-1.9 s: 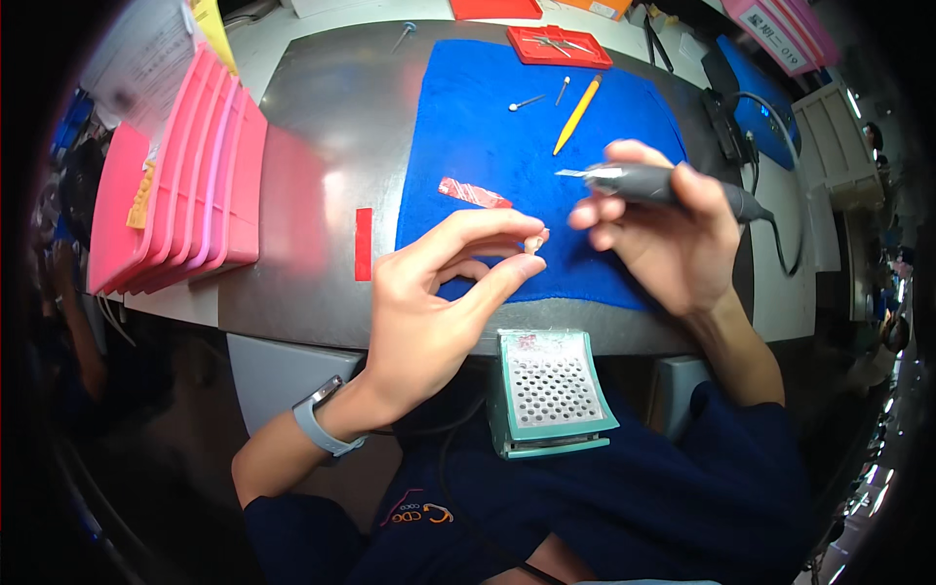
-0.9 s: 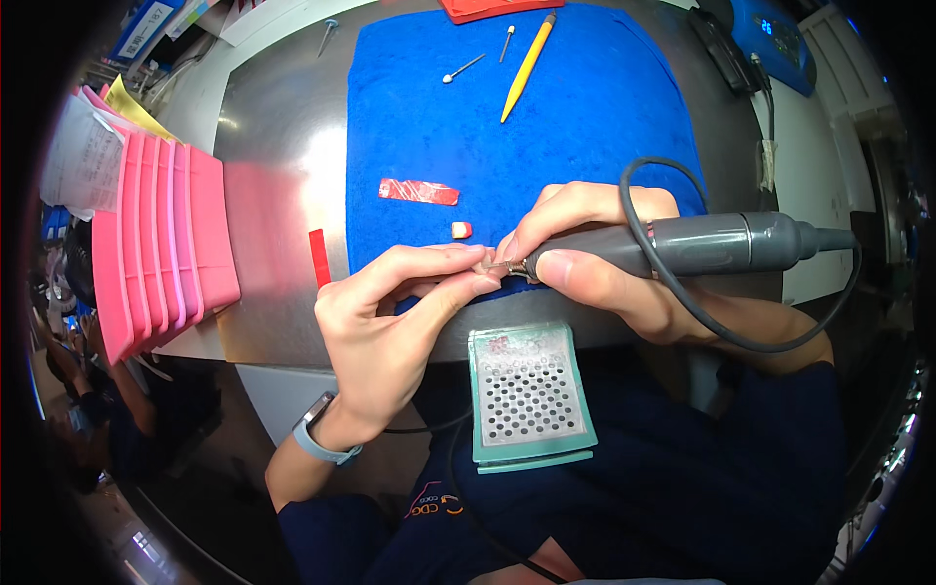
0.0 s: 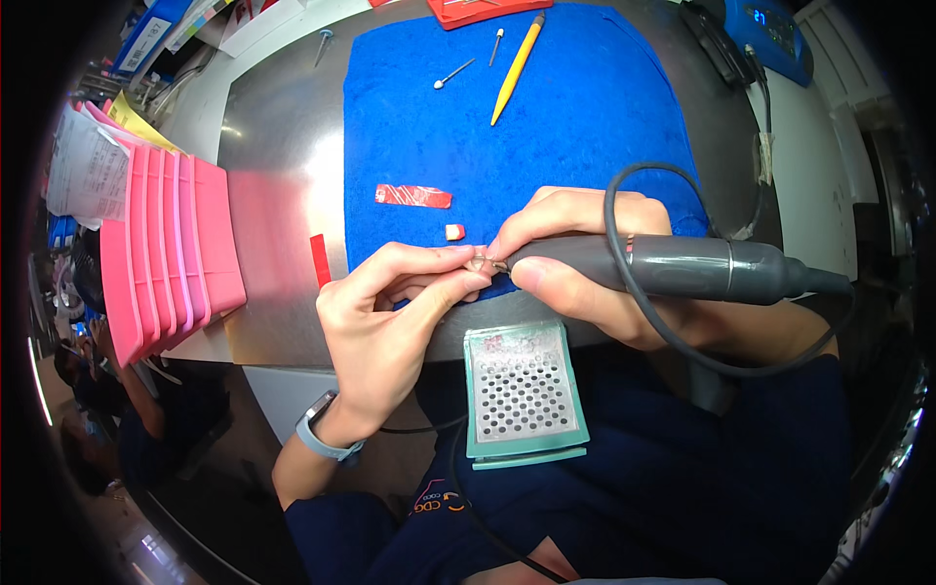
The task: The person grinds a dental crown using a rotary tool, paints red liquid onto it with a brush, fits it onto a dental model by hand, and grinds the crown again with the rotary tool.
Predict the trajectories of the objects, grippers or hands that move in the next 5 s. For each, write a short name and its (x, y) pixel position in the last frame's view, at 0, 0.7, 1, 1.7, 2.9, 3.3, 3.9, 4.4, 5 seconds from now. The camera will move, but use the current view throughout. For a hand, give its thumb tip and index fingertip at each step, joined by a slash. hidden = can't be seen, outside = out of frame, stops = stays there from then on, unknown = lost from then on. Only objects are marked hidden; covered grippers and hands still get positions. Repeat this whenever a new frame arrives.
gray corded rotary tool: (670, 268) (674, 282) (671, 280) (675, 287) (676, 290) (673, 283) (672, 282) (677, 282) (676, 261)

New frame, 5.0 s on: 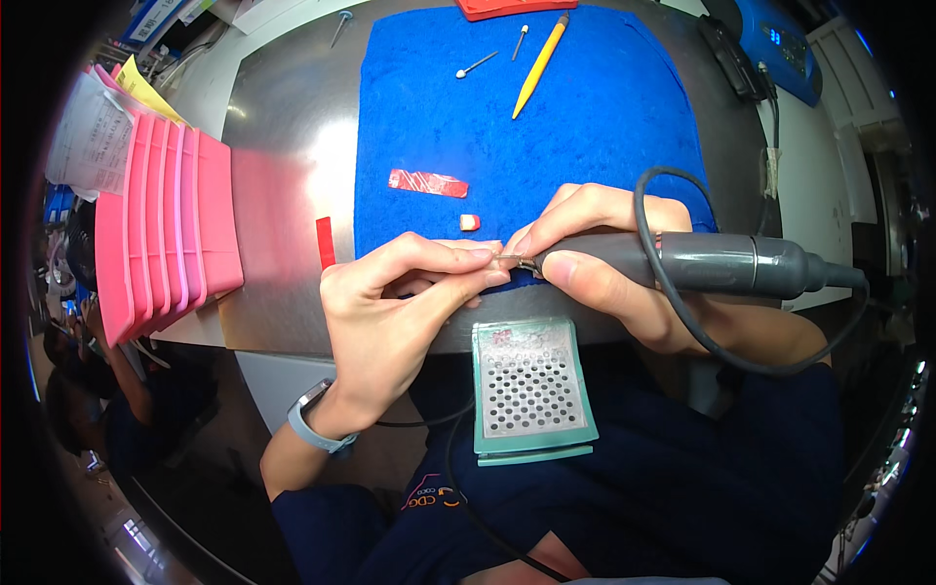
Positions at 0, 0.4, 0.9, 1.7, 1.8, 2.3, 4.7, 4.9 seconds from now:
gray corded rotary tool: (690, 263) (687, 258) (686, 255) (692, 252) (691, 249) (687, 238) (670, 204) (685, 213)
small ivory dental crown: (499, 265) (499, 264) (498, 265) (499, 265) (496, 264) (500, 267) (477, 243) (481, 245)
left hand: (481, 273)/(475, 257) (481, 274)/(475, 258) (482, 274)/(475, 261) (485, 276)/(475, 260) (484, 276)/(474, 260) (475, 276)/(465, 267) (466, 256)/(461, 222) (472, 255)/(464, 220)
right hand: (560, 269)/(528, 255) (559, 265)/(526, 255) (559, 265)/(527, 256) (553, 264)/(534, 263) (552, 262)/(533, 261) (548, 253)/(529, 253) (605, 191)/(543, 221) (605, 212)/(543, 223)

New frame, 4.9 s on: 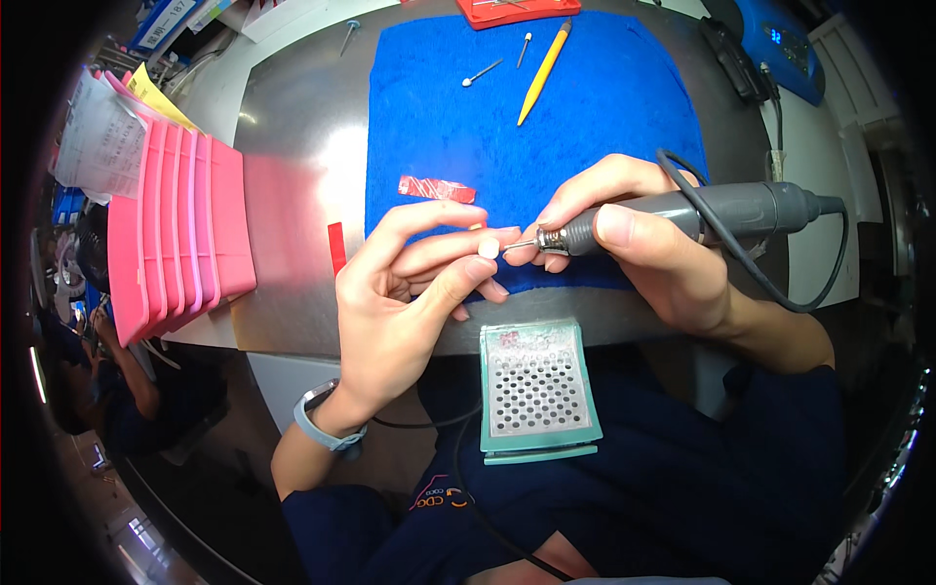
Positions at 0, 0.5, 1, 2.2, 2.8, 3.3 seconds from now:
gray corded rotary tool: (684, 215) (692, 229) (700, 223) (700, 222) (696, 228) (650, 143)
small ivory dental crown: (488, 249) (504, 260) (514, 273) (511, 268) (507, 267) (450, 223)
left hand: (479, 258)/(471, 225) (486, 268)/(493, 243) (493, 274)/(504, 255) (492, 267)/(499, 251) (484, 270)/(492, 251) (435, 231)/(436, 188)
right hand: (606, 215)/(547, 227) (571, 250)/(541, 250) (555, 257)/(543, 257) (560, 250)/(543, 259) (572, 243)/(540, 244) (650, 95)/(604, 133)

